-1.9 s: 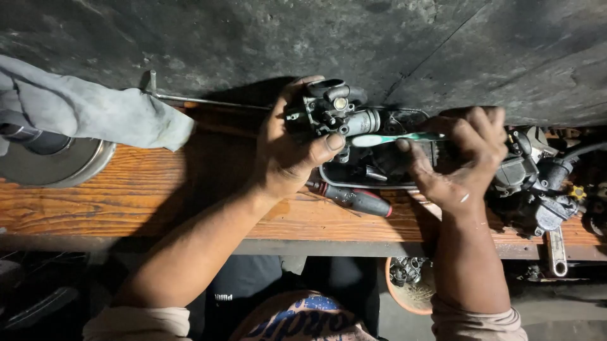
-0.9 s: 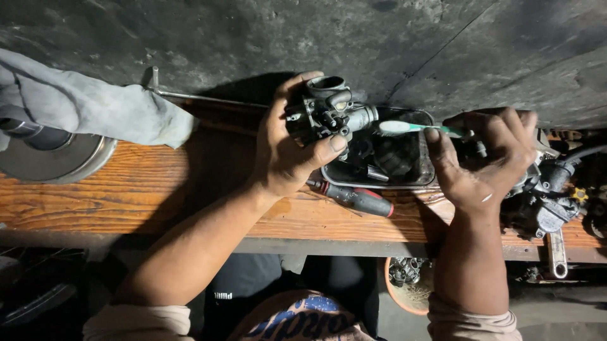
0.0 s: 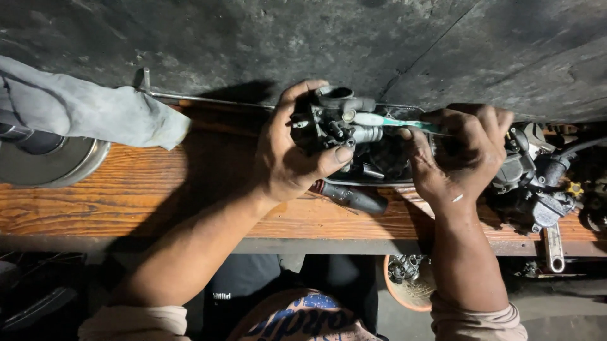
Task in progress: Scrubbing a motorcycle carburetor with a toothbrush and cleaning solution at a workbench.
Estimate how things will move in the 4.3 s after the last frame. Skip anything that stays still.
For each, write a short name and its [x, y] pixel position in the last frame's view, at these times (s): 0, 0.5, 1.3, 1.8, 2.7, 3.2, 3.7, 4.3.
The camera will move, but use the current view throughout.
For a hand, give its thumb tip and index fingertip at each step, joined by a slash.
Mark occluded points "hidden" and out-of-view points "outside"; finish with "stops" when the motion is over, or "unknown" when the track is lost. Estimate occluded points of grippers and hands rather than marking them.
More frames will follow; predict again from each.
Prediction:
left hand: [345, 154]/[325, 87] [336, 150]/[329, 97] [336, 149]/[333, 103] [337, 151]/[335, 103] [335, 147]/[334, 103] [332, 144]/[331, 104] [334, 145]/[336, 104] [347, 171]/[337, 97]
right hand: [405, 130]/[432, 123] [411, 132]/[438, 124] [405, 137]/[432, 133] [414, 138]/[436, 137] [405, 136]/[428, 129] [402, 138]/[431, 129] [407, 130]/[437, 124] [416, 133]/[435, 138]

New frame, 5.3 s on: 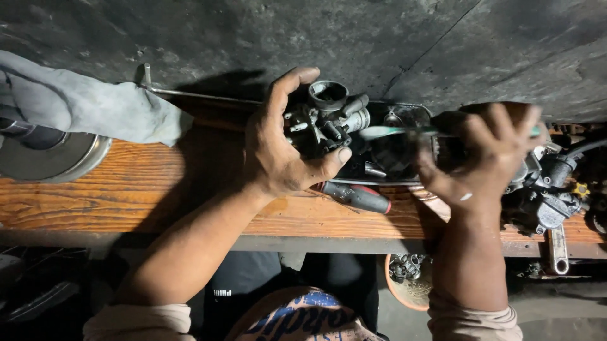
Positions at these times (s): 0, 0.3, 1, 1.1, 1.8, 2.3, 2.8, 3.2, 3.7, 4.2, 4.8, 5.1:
grey metal carburetor with black hose: [325, 119] [331, 125] [330, 125] [328, 125] [323, 114] [327, 112] [341, 122] [343, 130] [332, 123] [335, 117] [344, 123] [355, 134]
green and white toothbrush: [446, 132] [435, 129] [438, 120] [449, 120] [456, 120] [450, 122] [428, 128] [412, 143] [462, 122] [452, 129] [477, 133] [454, 140]
left hand: [341, 152]/[311, 74] [349, 156]/[322, 81] [345, 155]/[321, 81] [344, 155]/[320, 83] [326, 133]/[310, 80] [328, 126]/[316, 91] [342, 146]/[325, 88] [340, 147]/[338, 94] [337, 148]/[324, 81] [360, 152]/[321, 76] [366, 158]/[334, 85] [372, 170]/[347, 95]
right hand: [430, 142]/[462, 137] [414, 133]/[430, 119] [420, 123]/[441, 133] [430, 119]/[450, 128] [437, 118]/[452, 116] [431, 122]/[449, 119] [407, 141]/[429, 123] [392, 155]/[413, 135] [430, 123]/[459, 116] [373, 134]/[403, 138] [454, 130]/[475, 129] [412, 135]/[430, 127]

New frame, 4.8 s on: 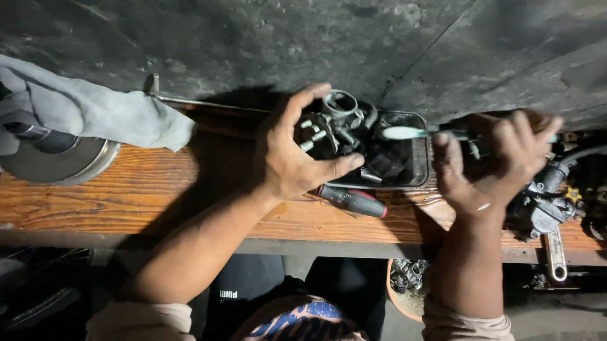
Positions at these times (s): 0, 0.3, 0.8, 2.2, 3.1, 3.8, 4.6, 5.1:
grey metal carburetor with black hose: [335, 126] [345, 137] [339, 140] [341, 134] [341, 133] [341, 132] [337, 128] [335, 127]
green and white toothbrush: [465, 135] [441, 142] [427, 141] [424, 136] [413, 139] [416, 138] [435, 140] [438, 141]
left hand: [356, 160]/[325, 91] [362, 171]/[337, 100] [363, 172]/[338, 101] [372, 168]/[332, 95] [370, 164]/[337, 111] [365, 156]/[338, 106] [361, 152]/[333, 101] [361, 151]/[330, 99]
right hand: [442, 133]/[463, 131] [400, 137]/[418, 129] [406, 144]/[427, 129] [415, 147]/[429, 132] [395, 148]/[409, 127] [395, 137]/[409, 133] [405, 137]/[419, 133] [410, 138]/[425, 131]

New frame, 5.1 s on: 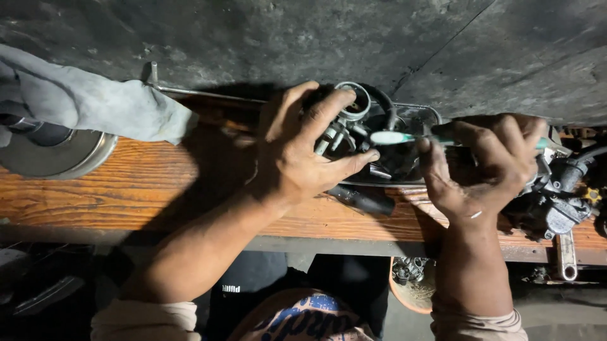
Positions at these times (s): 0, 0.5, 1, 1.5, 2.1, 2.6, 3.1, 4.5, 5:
grey metal carburetor with black hose: [348, 124] [350, 126] [353, 129] [335, 114] [334, 114] [352, 133] [354, 146] [360, 148] [361, 140]
green and white toothbrush: [457, 141] [441, 139] [434, 138] [447, 137] [478, 129] [474, 123] [453, 133] [438, 140] [442, 142]
left hand: [375, 150]/[345, 95] [380, 156]/[348, 98] [380, 163]/[351, 102] [368, 147]/[333, 84] [367, 143]/[331, 80] [378, 169]/[351, 104] [372, 183]/[364, 117] [384, 185]/[362, 102] [391, 171]/[350, 98]
right hand: [427, 137]/[443, 131] [415, 138]/[430, 129] [410, 139]/[427, 129] [402, 135]/[421, 130] [455, 121]/[468, 124] [447, 122]/[468, 114] [440, 143]/[457, 131] [421, 161]/[444, 133] [428, 150]/[452, 131]

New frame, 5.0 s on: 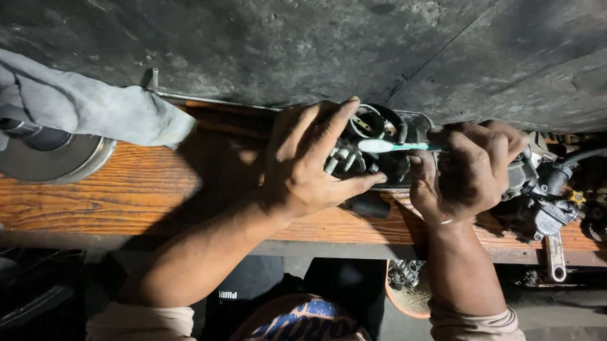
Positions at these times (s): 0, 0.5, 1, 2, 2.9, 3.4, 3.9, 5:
grey metal carburetor with black hose: [359, 144] [360, 140] [355, 124] [336, 120] [340, 123] [340, 118] [338, 115] [343, 119]
green and white toothbrush: [436, 147] [438, 147] [454, 148] [435, 139] [456, 140] [415, 154] [420, 149] [422, 148]
left hand: [388, 174]/[349, 104] [380, 162]/[358, 107] [362, 149]/[356, 104] [341, 150]/[317, 78] [337, 143]/[324, 86] [342, 146]/[318, 75] [344, 149]/[329, 90] [345, 156]/[323, 95]
right hand: [422, 154]/[445, 136] [424, 158]/[443, 137] [427, 148]/[456, 142] [367, 155]/[392, 148] [437, 137]/[451, 137] [400, 163]/[416, 148] [405, 160]/[421, 143] [406, 158]/[426, 143]

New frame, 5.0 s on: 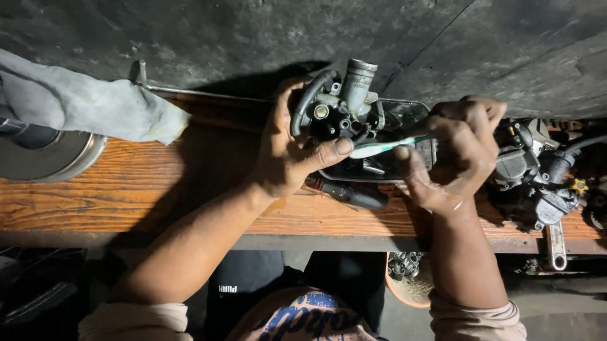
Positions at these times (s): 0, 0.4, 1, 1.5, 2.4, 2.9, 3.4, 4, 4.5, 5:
grey metal carburetor with black hose: [340, 110] [339, 109] [338, 112] [336, 115] [330, 107] [329, 107] [329, 109] [326, 109] [321, 105] [319, 103]
green and white toothbrush: [421, 138] [443, 134] [427, 136] [431, 136] [454, 129] [455, 130] [449, 126] [431, 131] [426, 129] [421, 125]
left hand: [341, 148]/[318, 85] [343, 147]/[319, 79] [342, 150]/[320, 84] [339, 148]/[318, 86] [333, 135]/[313, 83] [330, 133]/[312, 84] [329, 134]/[316, 81] [312, 126]/[327, 100] [301, 119]/[318, 110] [295, 112]/[303, 101]
right hand: [404, 149]/[425, 133] [424, 143]/[444, 128] [413, 147]/[431, 135] [418, 149]/[435, 135] [434, 137]/[457, 124] [436, 136]/[457, 124] [428, 134]/[449, 121] [413, 140]/[426, 127] [406, 138]/[430, 128] [400, 138]/[415, 124]

